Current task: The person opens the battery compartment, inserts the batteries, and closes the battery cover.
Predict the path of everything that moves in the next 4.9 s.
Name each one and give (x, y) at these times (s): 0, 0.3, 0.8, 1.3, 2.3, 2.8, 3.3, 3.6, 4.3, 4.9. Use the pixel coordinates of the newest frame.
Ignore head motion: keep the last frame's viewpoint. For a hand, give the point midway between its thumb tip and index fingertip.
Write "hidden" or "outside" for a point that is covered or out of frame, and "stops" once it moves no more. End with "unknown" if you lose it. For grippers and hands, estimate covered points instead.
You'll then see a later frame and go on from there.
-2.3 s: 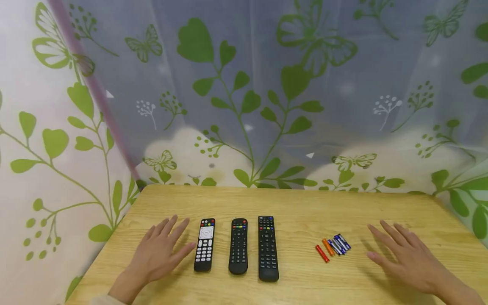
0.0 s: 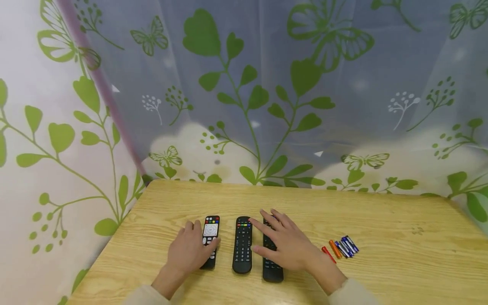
black remote with white buttons: (210, 241) (210, 241) (211, 241) (211, 241) (207, 230) (217, 221) (231, 222) (236, 223) (227, 227) (229, 226)
left hand: (211, 231) (212, 232) (215, 236) (215, 235) (211, 222) (222, 211) (234, 211) (239, 212) (234, 209) (236, 202)
right hand: (253, 228) (243, 230) (236, 234) unknown

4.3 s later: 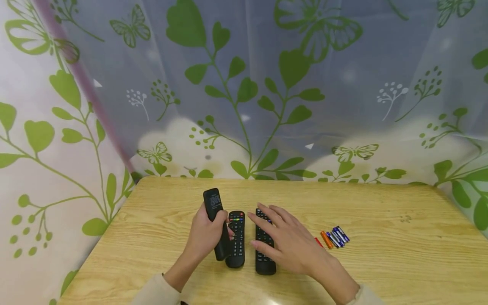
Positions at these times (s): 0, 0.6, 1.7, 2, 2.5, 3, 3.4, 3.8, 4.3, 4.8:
black remote with white buttons: (218, 224) (220, 222) (231, 224) (230, 224) (229, 226) (233, 229) stops
black battery cover: (223, 247) (225, 245) (238, 245) (237, 242) (236, 242) (240, 245) stops
left hand: (226, 205) (228, 198) (238, 201) (238, 202) (236, 204) (238, 207) stops
right hand: (250, 224) (248, 230) (239, 232) (235, 234) (234, 236) (234, 237) (235, 237) (234, 236) (237, 234) (239, 233)

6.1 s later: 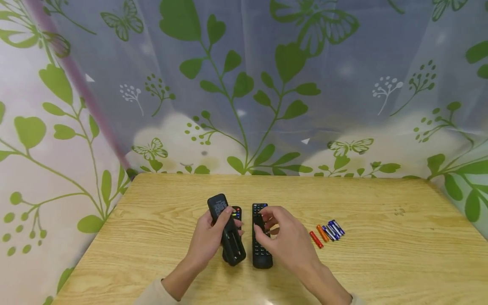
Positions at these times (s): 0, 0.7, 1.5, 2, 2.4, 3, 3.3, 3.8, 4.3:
black battery cover: (259, 223) (327, 208) (373, 232) (372, 237) stops
left hand: (232, 205) (238, 203) (241, 205) stops
right hand: (258, 218) (320, 205) (363, 223) (361, 227) (360, 227) (329, 223) (310, 229) (305, 235) (306, 233)

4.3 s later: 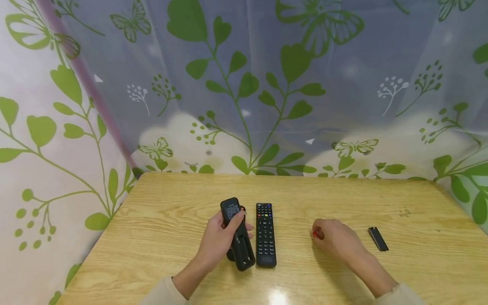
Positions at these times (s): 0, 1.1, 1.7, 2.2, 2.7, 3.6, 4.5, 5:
red battery: (314, 234) (270, 233) (249, 244) (248, 245) (248, 246) (248, 242) (248, 249) (248, 251)
right hand: (309, 233) (266, 231) (247, 242) (247, 244) (246, 242) (249, 244) (308, 219) (317, 231)

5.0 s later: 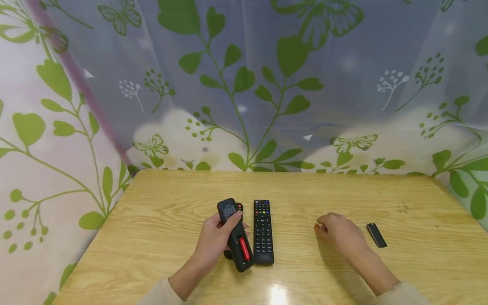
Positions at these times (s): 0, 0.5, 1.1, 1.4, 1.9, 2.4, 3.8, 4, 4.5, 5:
orange battery: (318, 227) (319, 228) (319, 228) (316, 227) (299, 228) (257, 248) (242, 254) (243, 253) (242, 250) (242, 249)
right hand: (315, 229) (314, 228) (312, 228) (309, 227) (292, 225) (256, 243) (244, 254) (245, 255) (248, 247) (251, 245)

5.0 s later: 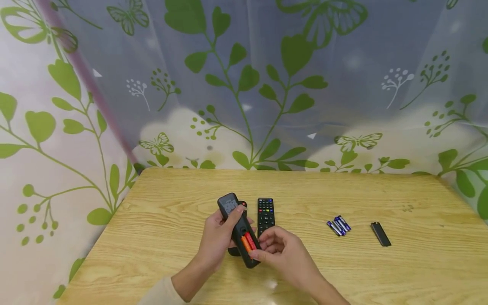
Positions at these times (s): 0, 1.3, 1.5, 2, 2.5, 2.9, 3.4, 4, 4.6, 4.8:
black battery cover: (380, 234) (380, 234) (380, 234) (380, 234) (380, 234) (380, 234) (380, 231) (383, 232) (358, 225) (334, 225)
right hand: (255, 241) (256, 243) (256, 243) (279, 231) (345, 206) (368, 213) (366, 224) (368, 224) (345, 215) (323, 215)

